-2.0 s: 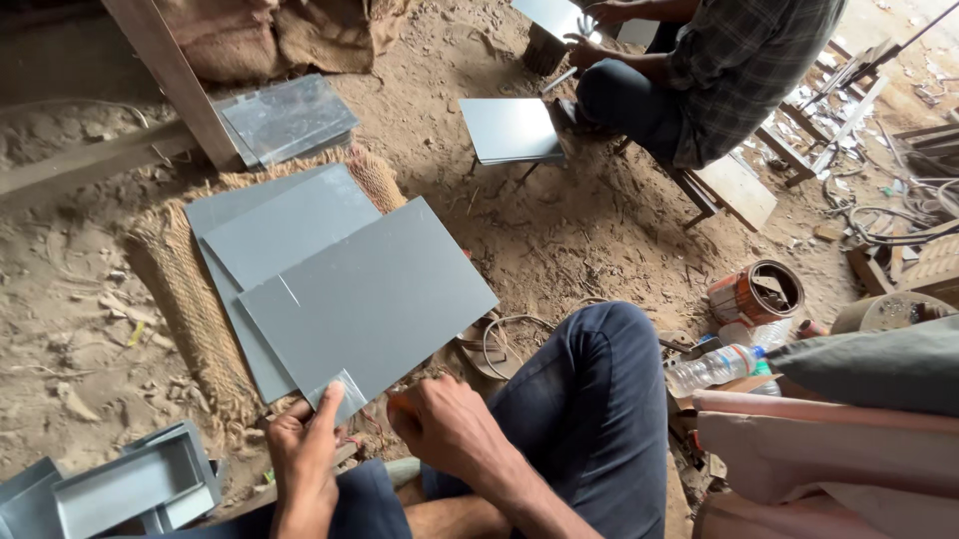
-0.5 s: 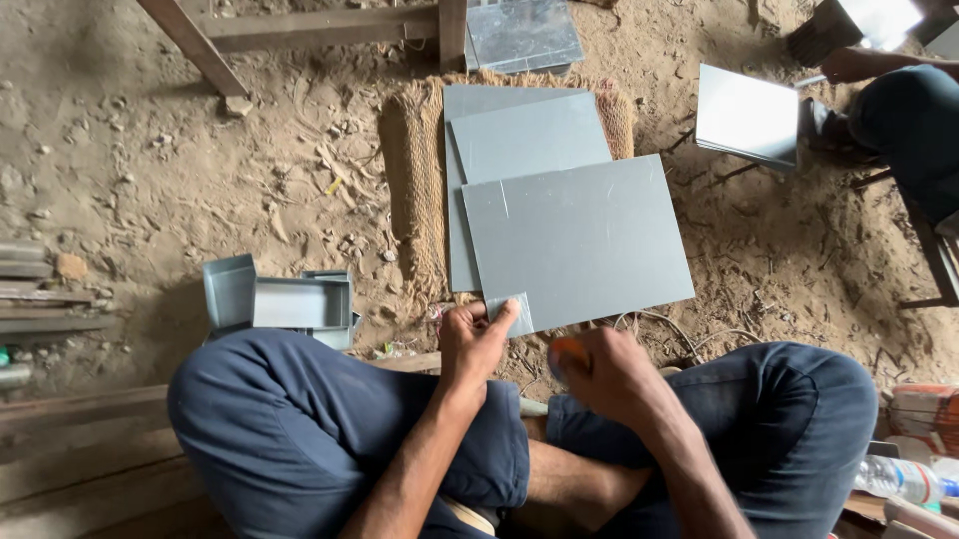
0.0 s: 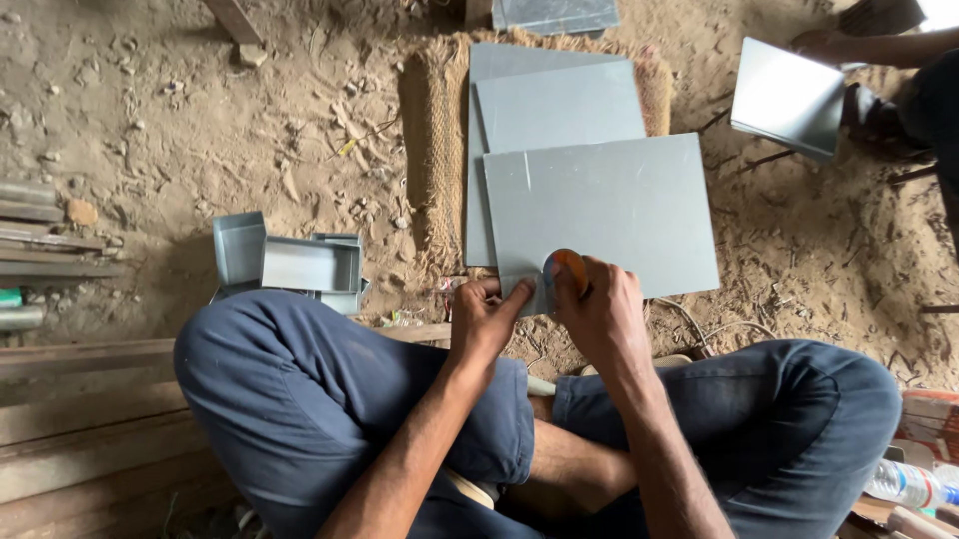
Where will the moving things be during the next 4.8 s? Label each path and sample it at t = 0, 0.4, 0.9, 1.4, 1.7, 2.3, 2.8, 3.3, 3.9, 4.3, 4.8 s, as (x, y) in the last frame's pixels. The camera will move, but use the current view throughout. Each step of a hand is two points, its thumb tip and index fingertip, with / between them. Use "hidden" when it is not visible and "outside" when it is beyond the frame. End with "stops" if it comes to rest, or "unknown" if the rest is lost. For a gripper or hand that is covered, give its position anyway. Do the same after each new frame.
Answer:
grey rectangular metal sheet with scribe marks: (599, 222) (595, 215) (598, 225) (603, 222) (600, 221) (593, 217) (601, 218) (608, 214) (585, 218) (598, 242) (607, 247)
small square metal template: (523, 295) (521, 292) (524, 298) (528, 295) (528, 295) (520, 290) (525, 291) (526, 283) (501, 282) (492, 275) (500, 272)
small orange and blue cutting disc: (565, 274) (560, 264) (569, 379) (569, 276) (561, 269) (587, 312) (572, 267) (607, 362) hidden hidden hidden
left hand: (530, 284)/(516, 290) (527, 279)/(531, 292) (531, 281)/(530, 290) (532, 285)/(532, 293) (533, 281)/(535, 292) (529, 280)/(530, 286) (534, 278)/(535, 292) (523, 279)/(518, 298) (507, 279)/(502, 284) (503, 271)/(499, 277) (512, 268)/(507, 276)
right hand: (559, 266)/(561, 272) (546, 255)/(545, 258) (568, 361)/(559, 366) (562, 267)/(554, 265) (555, 262)/(554, 264) (591, 314)/(580, 305) (564, 261)/(562, 266) (601, 364)/(590, 353) (622, 322)/(617, 315) (628, 354)/(629, 343) (627, 338)/(627, 346)

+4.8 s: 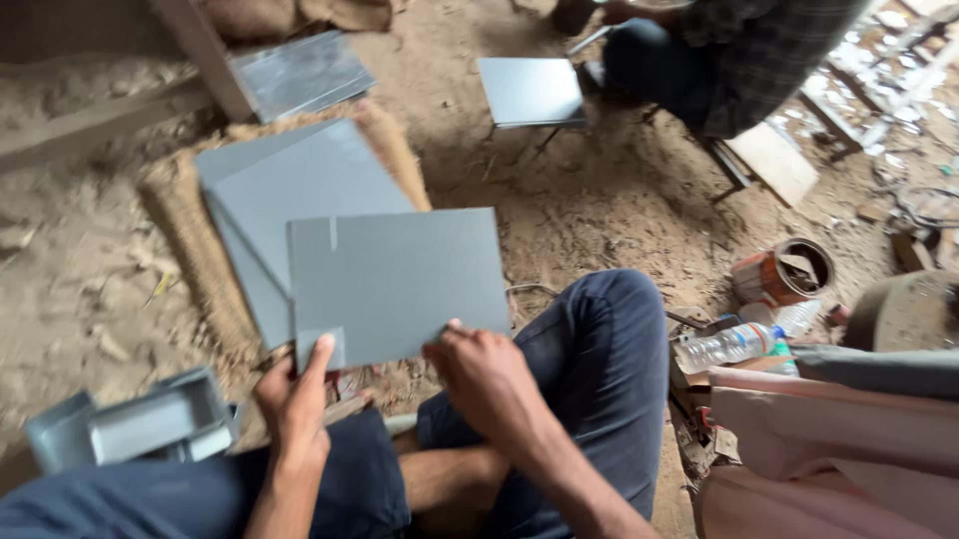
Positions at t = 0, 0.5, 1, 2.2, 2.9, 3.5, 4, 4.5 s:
grey rectangular metal sheet with scribe marks: (399, 287) (396, 291) (376, 291) (400, 289) (408, 292) stops
small orange and blue cutting disc: hidden (365, 329) (314, 328) (421, 330) (417, 329) (422, 324) stops
left hand: (323, 342)/(327, 349) (331, 345)/(334, 353) (323, 344)/(331, 350) (331, 349)/(331, 360) (316, 362)/(307, 352) (265, 380)/(277, 374) (277, 379)/(282, 374) (281, 372)/(287, 365)
right hand: (439, 360)/(449, 365) (357, 335)/(365, 323) (309, 333)/(303, 324) (411, 331)/(420, 321) (417, 335)/(408, 320) (416, 329)/(420, 316) stops

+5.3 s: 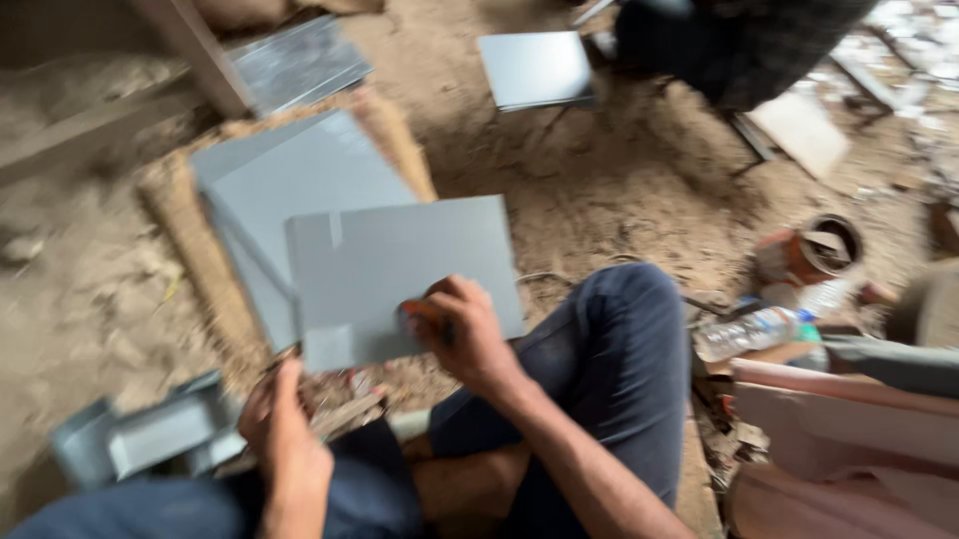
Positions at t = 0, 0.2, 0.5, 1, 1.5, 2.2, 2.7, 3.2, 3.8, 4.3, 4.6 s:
small orange and blue cutting disc: (421, 319) (414, 317) (413, 317) (413, 318) (413, 319) (413, 320) (376, 374) (367, 363) (367, 362) (366, 336) (363, 332)
left hand: (289, 361)/(297, 368) (292, 360)/(303, 360) (293, 348)/(302, 354) (317, 348)/(307, 355) (262, 360)/(301, 347) (313, 348)/(308, 351) (316, 346)/(310, 354) (315, 351)/(309, 354) (319, 349)/(312, 354) (327, 356)/(310, 350) (328, 357)/(314, 353)
right hand: (421, 324)/(416, 308) (417, 323)/(412, 308) (411, 317)/(419, 306) (408, 316)/(420, 309) (409, 316)/(420, 307) (407, 318)/(418, 308) (363, 385)/(374, 371) (357, 374)/(370, 365) (357, 373)/(374, 365) (370, 336)/(378, 316) (368, 328)/(375, 310)

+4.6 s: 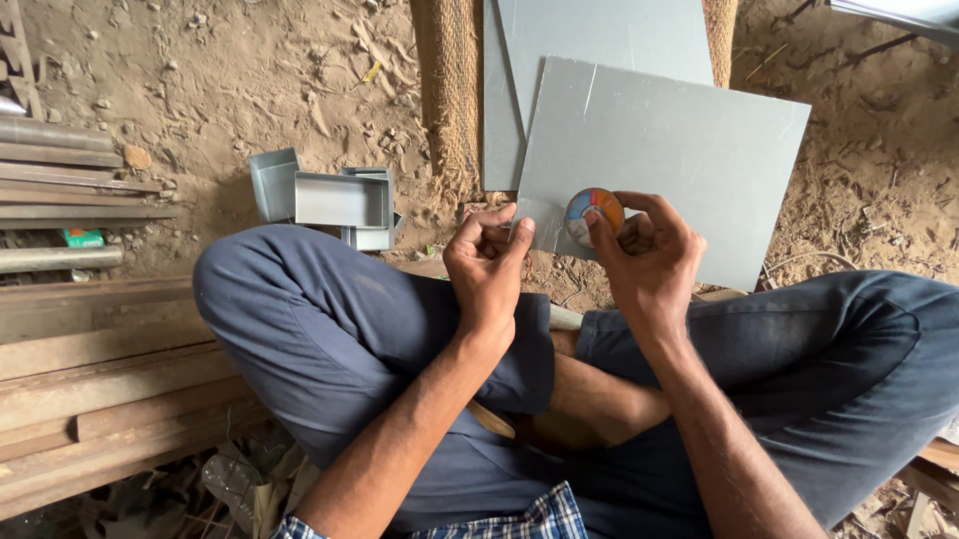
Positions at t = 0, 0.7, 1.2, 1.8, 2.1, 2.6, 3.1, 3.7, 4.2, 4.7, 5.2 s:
grey rectangular metal sheet with scribe marks: (661, 175) (661, 173) (668, 178) (670, 179) (667, 180) (667, 175) (669, 174) (660, 175) (659, 174) (640, 182) (634, 183)
small orange and blue cutting disc: (595, 217) (591, 217) (600, 221) (628, 216) (614, 215) stops
left hand: (530, 224)/(518, 213) (528, 226)/(517, 214) (534, 226)/(522, 214) (538, 220)/(531, 220) (538, 223)/(532, 228) (500, 214)/(519, 223) (509, 220)/(527, 230) (507, 217)/(519, 221) (550, 213)/(555, 222) (496, 211)/(520, 209) (494, 226)/(519, 221)
right hand: (595, 215)/(610, 198) (587, 212)/(606, 196) (598, 215)/(612, 199) (622, 217)/(658, 170) (542, 270)/(560, 208) (545, 263)/(559, 207) (544, 261)/(559, 209) (545, 262)/(561, 208) (549, 258)/(562, 210) (556, 265)/(572, 210) (552, 270)/(564, 212)

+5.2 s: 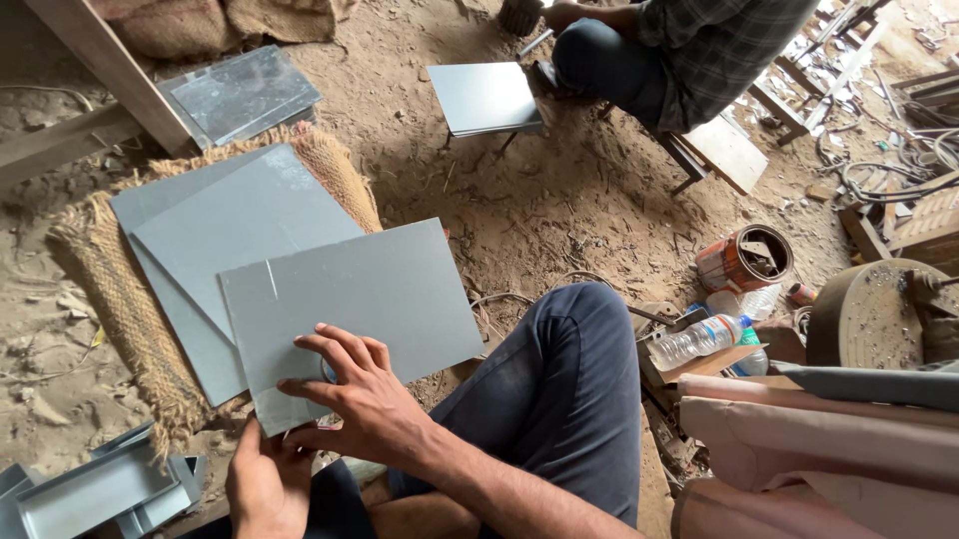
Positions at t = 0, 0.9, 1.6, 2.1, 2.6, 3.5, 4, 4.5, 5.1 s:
grey rectangular metal sheet with scribe marks: (351, 322) (357, 319) (351, 318) (341, 330) (348, 325) (319, 336) (327, 335) (319, 337) (331, 342)
small orange and blue cutting disc: (333, 368) (333, 368) (333, 368) (331, 375) (328, 353) (237, 399) (284, 379) (264, 392) (267, 361)
left hand: (253, 420)/(280, 400) (265, 417)/(290, 393) (278, 402)/(292, 392) (271, 405)/(292, 407) (282, 395)/(305, 387) (273, 404)/(294, 400) (275, 401)/(299, 394) (275, 402)/(291, 396) (275, 404)/(299, 404)
right hand: (298, 442)/(282, 388) (284, 445)/(286, 386) (290, 433)/(280, 384) (323, 386)/(324, 316) (309, 372)/(306, 333) (222, 414)/(218, 409) (263, 396)/(253, 384) (244, 405)/(238, 399) (249, 382)/(242, 369)

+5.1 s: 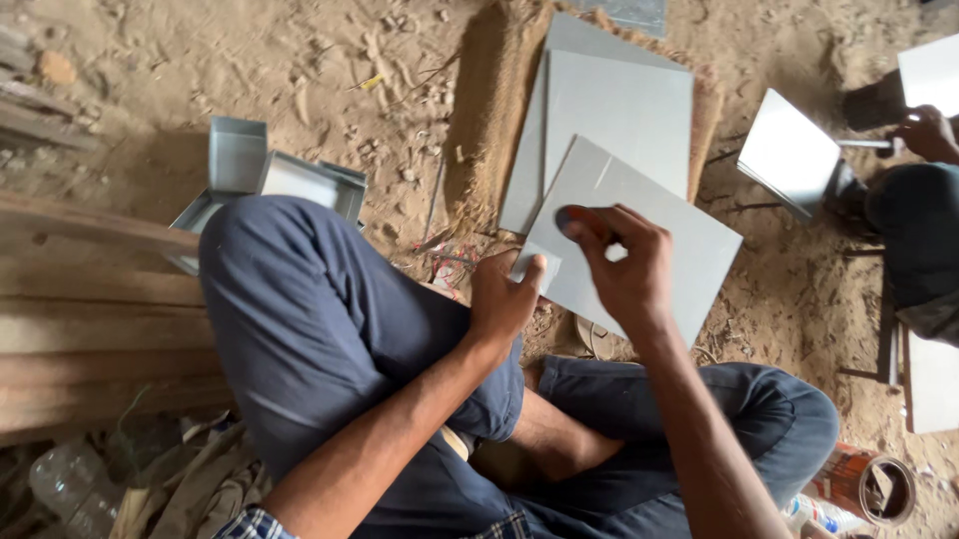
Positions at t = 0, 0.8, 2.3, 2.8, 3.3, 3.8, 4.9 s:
grey rectangular metal sheet with scribe marks: (625, 250) (621, 243) (661, 260) (648, 255) (602, 266) (589, 270) (586, 265)
small square metal template: (535, 268) (529, 270) (476, 248) (491, 248) (502, 254) (501, 254) (496, 247)
small orange and blue cutting disc: (577, 223) (529, 233) (717, 329) (586, 351) (569, 330) (703, 191) (687, 152)
left hand: (540, 256)/(547, 271) (544, 259)/(543, 270) (475, 240)/(479, 246) (492, 242)/(493, 240) (512, 246)/(513, 253) (509, 248)/(511, 256) (504, 247)/(508, 252)
right hand: (571, 229)/(572, 215) (527, 235)/(521, 227) (724, 328)/(727, 326) (603, 340)/(614, 331) (583, 344)/(588, 330) (709, 192)/(744, 169) (670, 184)/(702, 145)

